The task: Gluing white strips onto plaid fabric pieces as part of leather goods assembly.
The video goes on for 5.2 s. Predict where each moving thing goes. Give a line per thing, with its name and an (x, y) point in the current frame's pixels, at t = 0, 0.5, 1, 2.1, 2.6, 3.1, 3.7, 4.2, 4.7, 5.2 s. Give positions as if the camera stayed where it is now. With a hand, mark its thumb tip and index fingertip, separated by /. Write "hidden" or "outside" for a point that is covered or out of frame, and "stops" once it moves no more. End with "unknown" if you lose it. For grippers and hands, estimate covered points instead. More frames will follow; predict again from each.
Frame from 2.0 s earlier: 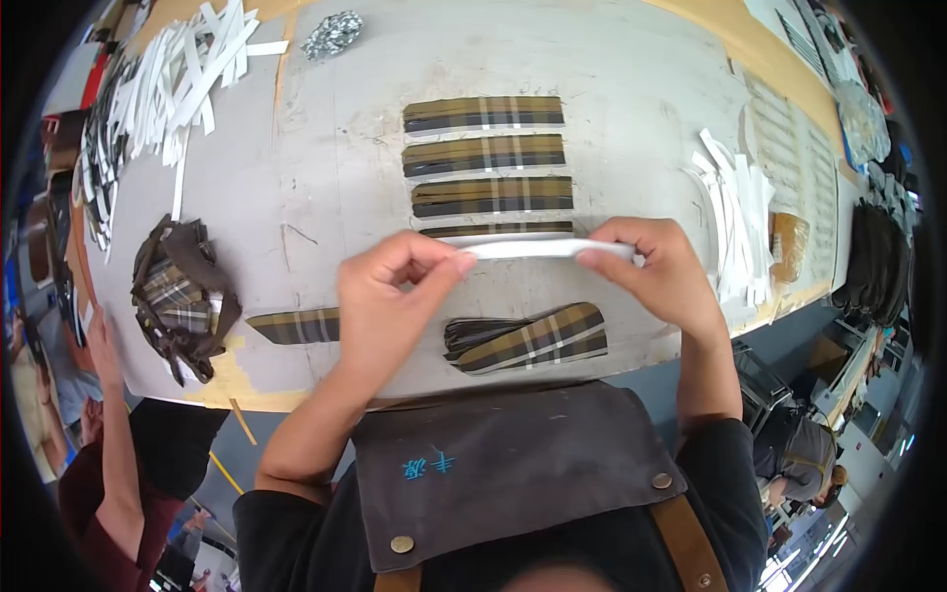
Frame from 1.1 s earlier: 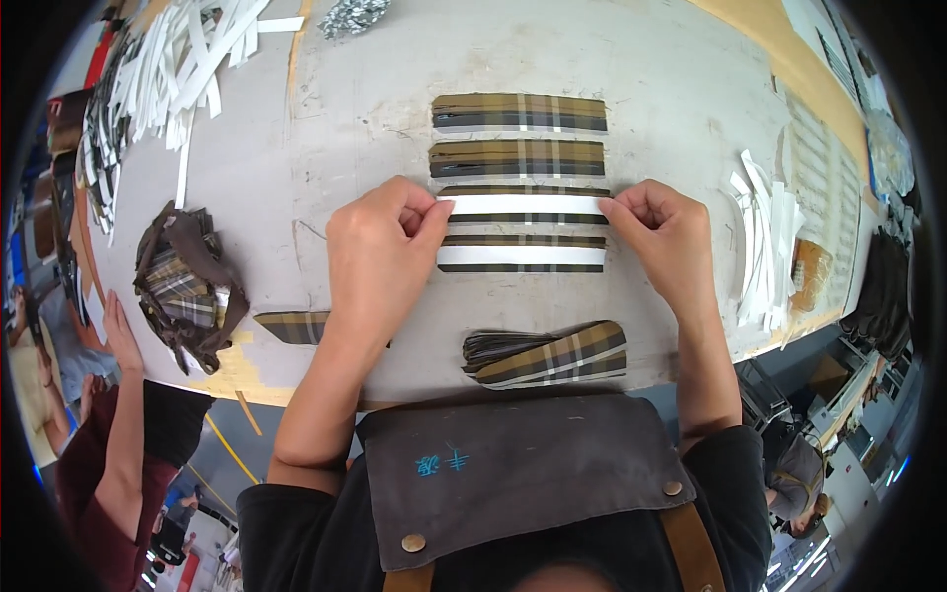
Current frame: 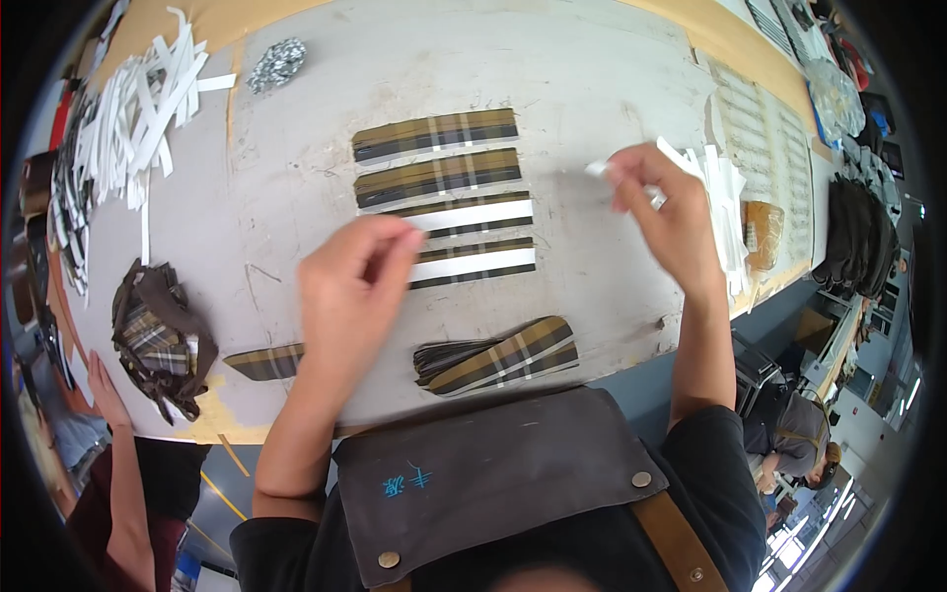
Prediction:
white strip: (629, 181) (502, 225) (441, 181) stops
white strip: hidden hidden hidden hidden hidden hidden hidden (652, 247) (510, 245) (441, 150)
left hand: (415, 235)/(406, 236) (418, 246)/(417, 237) (370, 196)/(356, 174) (393, 278)/(383, 218) (393, 276)/(380, 216) (397, 274)/(393, 212) (384, 272)/(383, 213) (356, 264)/(363, 212) (478, 273)/(485, 277) (366, 165)/(359, 174)
right hand: (620, 177)/(615, 169) (538, 229)/(536, 235) (523, 173)/(534, 182) unknown

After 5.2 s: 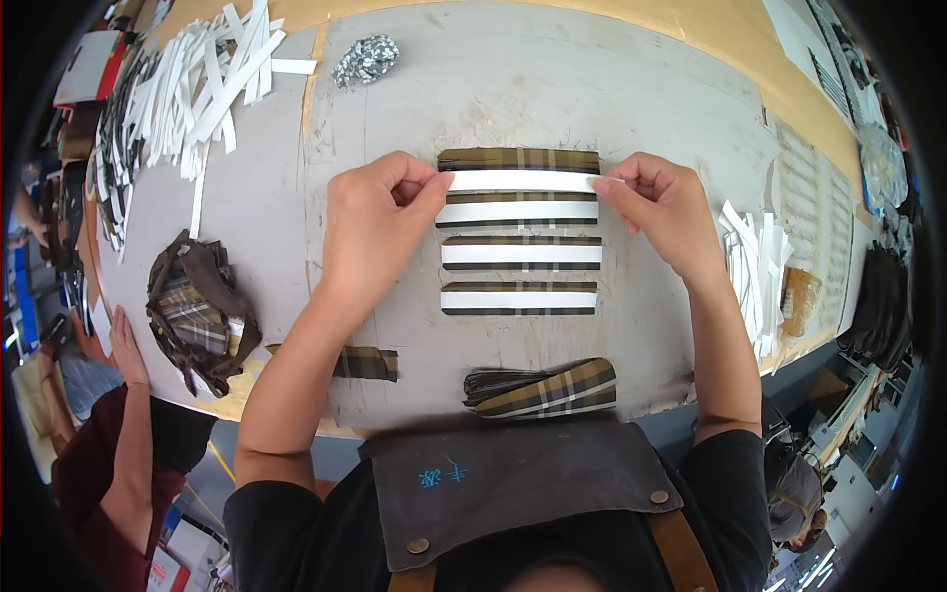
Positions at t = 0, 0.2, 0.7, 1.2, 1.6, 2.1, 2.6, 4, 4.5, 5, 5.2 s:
left hand: (442, 180)/(432, 188) (445, 168)/(431, 174) (444, 169)/(428, 175) (427, 165)/(419, 158) (487, 274)/(486, 212) (505, 276)/(475, 197) (500, 264)/(471, 191) (460, 296)/(458, 244) (447, 277)/(448, 227) (515, 232)/(500, 161) (476, 266)/(459, 186)
right hand: (595, 184)/(604, 196) (589, 170)/(602, 184) (588, 169)/(606, 183) (626, 162)/(632, 154) (579, 236)/(559, 199) (564, 238)/(549, 188) (576, 237)/(566, 186) (536, 278)/(499, 239) (536, 269)/(511, 226) (539, 216)/(549, 149) (541, 240)/(556, 167)

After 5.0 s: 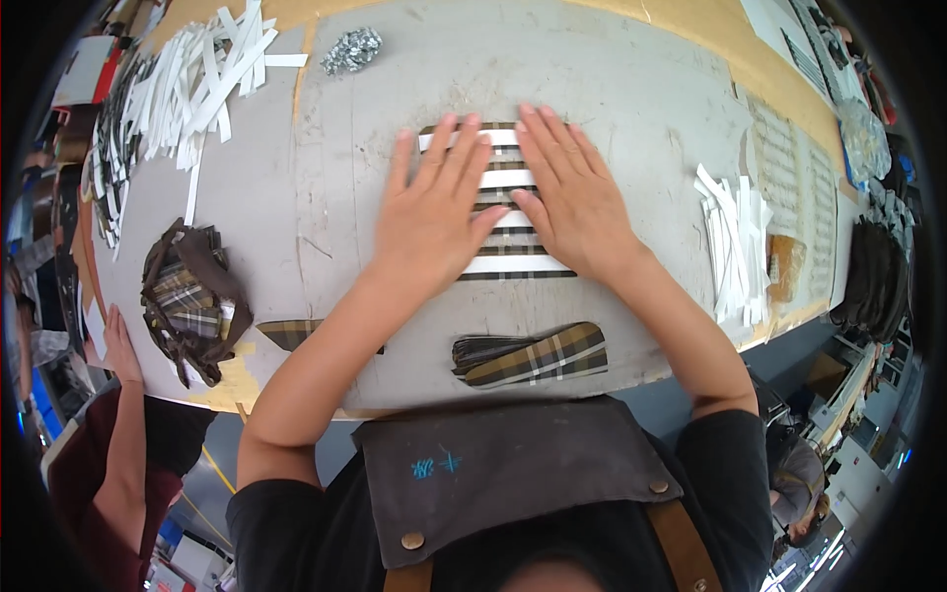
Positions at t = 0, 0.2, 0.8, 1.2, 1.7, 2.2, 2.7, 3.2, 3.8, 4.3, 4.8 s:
plaid fabric piece with white strip: (506, 263) (506, 263) (506, 263) (488, 257) (562, 200) (550, 162) (541, 136) (508, 120) (596, 107) (710, 86) (710, 90)
plaid fabric piece: (509, 231) (509, 231) (509, 231) (509, 231) (477, 227) (574, 177) hidden hidden hidden hidden hidden
white strip: (511, 219) (511, 219) (511, 219) (511, 219) (477, 218) hidden hidden hidden hidden hidden hidden
left hand: (497, 206)/(479, 139) (460, 239)/(441, 163) (428, 243)/(425, 237) (432, 220)/(430, 212) (429, 199)/(422, 199) (420, 164)/(411, 165) (433, 118)/(424, 124) (466, 93)/(460, 122) (308, 111)/(385, 294) unknown
right hand: (519, 189)/(524, 125) (521, 210)/(531, 140) (508, 242)/(494, 200) (488, 262)/(482, 232) (536, 201)/(492, 187) (564, 132)/(516, 151) (525, 177)/(508, 140) (527, 133)/(499, 97) (556, 126)/(556, 95) (723, 97)/(720, 58) (679, 201)/(680, 171)

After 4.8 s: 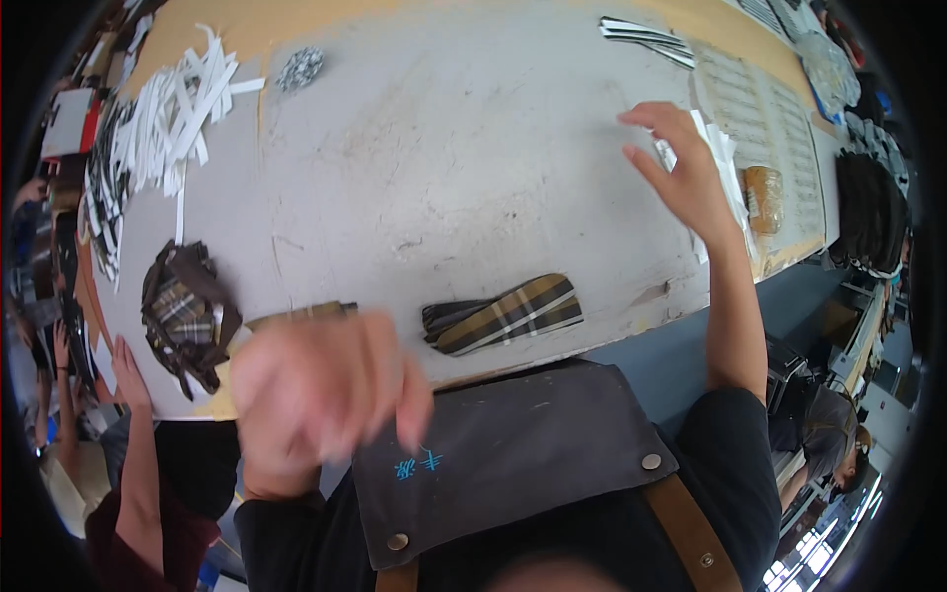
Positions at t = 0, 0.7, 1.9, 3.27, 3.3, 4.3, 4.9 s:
plaid fabric piece: (507, 315) (488, 275) (439, 112) stops
plaid fabric piece: hidden (504, 327) (491, 297) (447, 146) stops
plaid fabric piece: hidden hidden hidden (491, 246) (488, 238) (455, 183) (455, 183)
left hand: (273, 358)/(324, 443) (448, 290)/(441, 278) (462, 314)/(451, 305) (444, 258)/(432, 247) (442, 252)/(429, 240) (471, 340)/(454, 323) (472, 336)/(460, 329)
right hand: (633, 151)/(626, 121) (520, 289)/(509, 267) (518, 302)/(516, 283) (514, 241)/(507, 213) (513, 239)/(508, 213) (525, 322)/(512, 299) (525, 330)/(514, 306)

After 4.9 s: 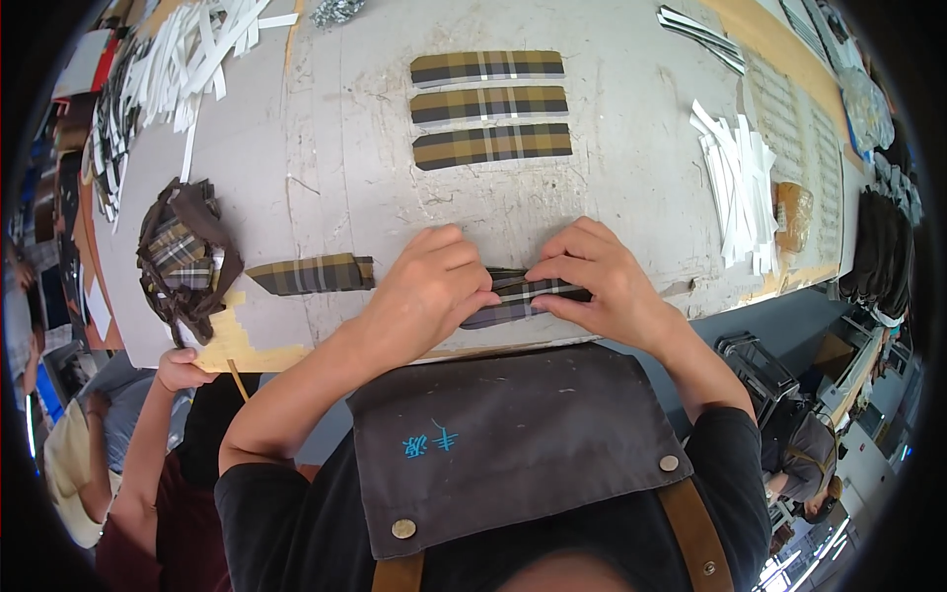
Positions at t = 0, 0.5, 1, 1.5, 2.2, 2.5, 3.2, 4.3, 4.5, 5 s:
plaid fabric piece with purple edge: (513, 300) (505, 197) (497, 187) stops
amber glue squeeze bottle: (792, 216) (792, 216) (792, 216) (792, 216) (745, 117) (566, 102) (496, 132) (566, 133) (625, 140) (624, 144)
left hand: (491, 304)/(479, 295) (458, 191)/(454, 182) (484, 144)/(470, 80) (408, 214)/(406, 165) (531, 281)/(512, 216) (543, 286)/(518, 222) (544, 286)/(520, 224) (533, 279)/(510, 219) stops
right hand: (546, 305)/(539, 278) (551, 192)/(553, 161) (506, 131)/(512, 72) (781, 165)/(817, 156) (800, 130)/(758, 68) (560, 144)/(577, 77) (463, 202)/(518, 60) (518, 176)/(599, 71) (568, 177)/(645, 88) (575, 186)/(653, 92)

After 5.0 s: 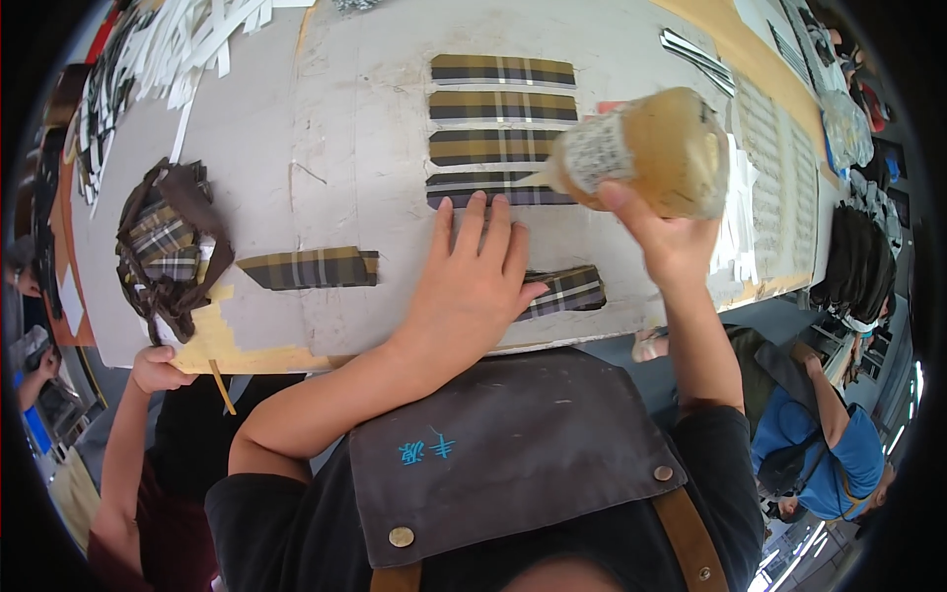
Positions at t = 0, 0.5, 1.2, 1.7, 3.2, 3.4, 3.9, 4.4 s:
amber glue squeeze bottle: (644, 154) (577, 145) (721, 150) (537, 70) (618, 100) (667, 118) (680, 83) (542, 22)
left hand: (530, 289)/(515, 227) (530, 300)/(516, 234) (502, 269)/(495, 216) (463, 223)/(450, 181) (449, 219)/(446, 187) (445, 217)/(443, 186) (453, 172)/(442, 141) (446, 172)/(446, 138)
right hand: (592, 190)/(664, 109) (522, 197)/(594, 84) (706, 162)/(719, 107) (476, 125)/(550, 29) (564, 141)/(627, 61) (622, 142)/(672, 82) (664, 94)/(675, 51) (504, 70)/outside

